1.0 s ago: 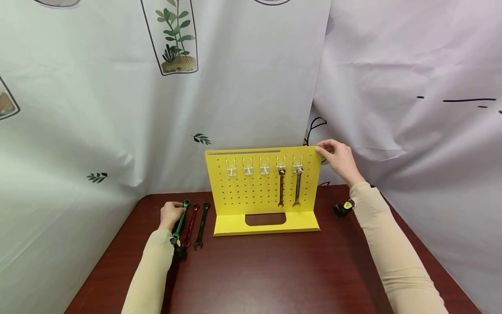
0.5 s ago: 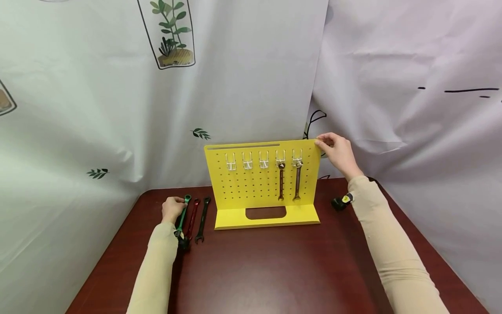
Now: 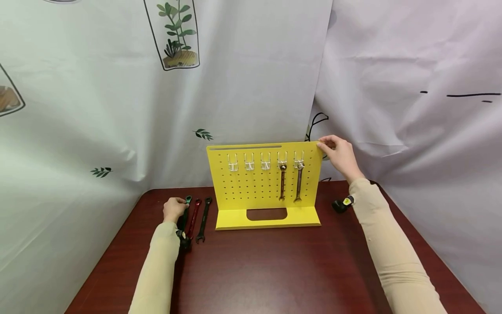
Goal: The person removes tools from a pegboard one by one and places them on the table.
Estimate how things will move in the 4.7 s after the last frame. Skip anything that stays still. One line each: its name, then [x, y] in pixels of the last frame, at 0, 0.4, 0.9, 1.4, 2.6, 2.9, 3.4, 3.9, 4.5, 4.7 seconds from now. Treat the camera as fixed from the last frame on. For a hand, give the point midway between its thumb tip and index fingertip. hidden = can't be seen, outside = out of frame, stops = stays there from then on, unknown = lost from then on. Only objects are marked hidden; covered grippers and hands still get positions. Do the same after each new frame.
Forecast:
left hand: [180, 206] [180, 204] [186, 184] [196, 166] [232, 175] [236, 182] [253, 181] [272, 181] [282, 180] [281, 181]

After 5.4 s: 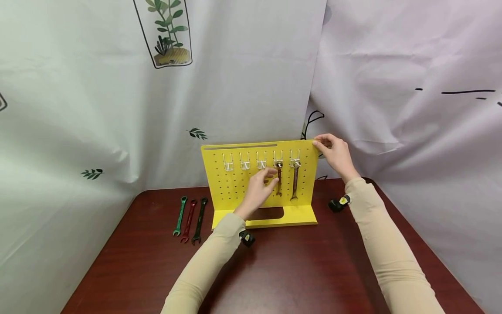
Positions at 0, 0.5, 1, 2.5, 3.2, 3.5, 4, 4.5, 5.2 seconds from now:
gold wrench: [279, 181] [281, 180] [279, 182] [284, 189] [267, 183] [255, 179] [225, 172] [190, 167] [173, 176]
left hand: [275, 176] [278, 177] [278, 180] [285, 187] [267, 179] [255, 176] [224, 168] [188, 165] [169, 172]

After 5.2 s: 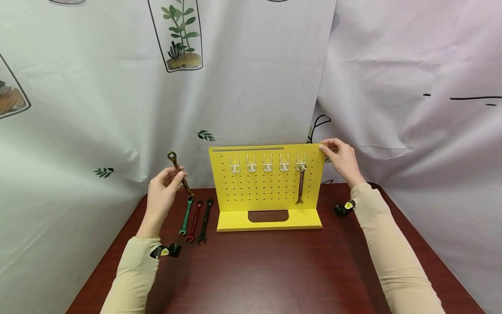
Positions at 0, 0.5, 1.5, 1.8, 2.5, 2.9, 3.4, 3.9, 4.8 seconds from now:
gold wrench: [181, 175] [176, 187] [176, 205] [176, 210] [177, 215] stops
left hand: [177, 171] [171, 183] [170, 201] [170, 205] [170, 211] stops

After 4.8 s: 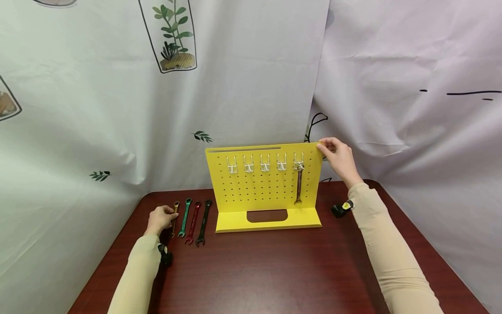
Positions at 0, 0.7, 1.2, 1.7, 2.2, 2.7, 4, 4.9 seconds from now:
left hand: [168, 217] [167, 213] [175, 202] [190, 195] [205, 192] [223, 187] [261, 178] [289, 184]

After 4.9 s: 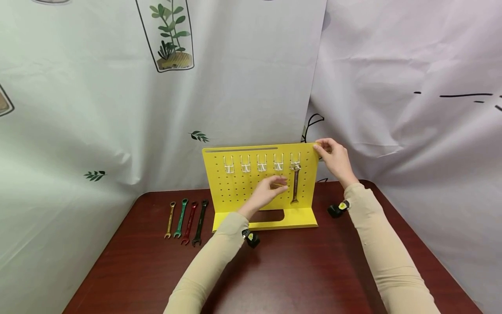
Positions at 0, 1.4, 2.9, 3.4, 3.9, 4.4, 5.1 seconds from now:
silver wrench: [296, 185] [297, 191] [286, 198] [265, 195] [244, 194] [221, 192] [181, 191]
left hand: [286, 184] [297, 186] [286, 193] [264, 190] [242, 188] [216, 186] [175, 185]

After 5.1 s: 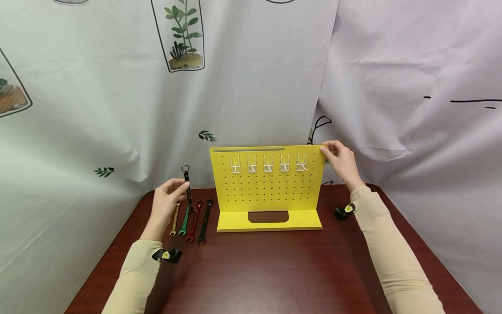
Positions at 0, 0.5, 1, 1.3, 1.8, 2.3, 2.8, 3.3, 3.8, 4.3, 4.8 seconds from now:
silver wrench: [188, 189] [175, 193] [174, 203] [172, 206] [168, 211] [166, 215] stops
left hand: [182, 183] [169, 186] [168, 193] [168, 197] [163, 203] [160, 209] [160, 213] stops

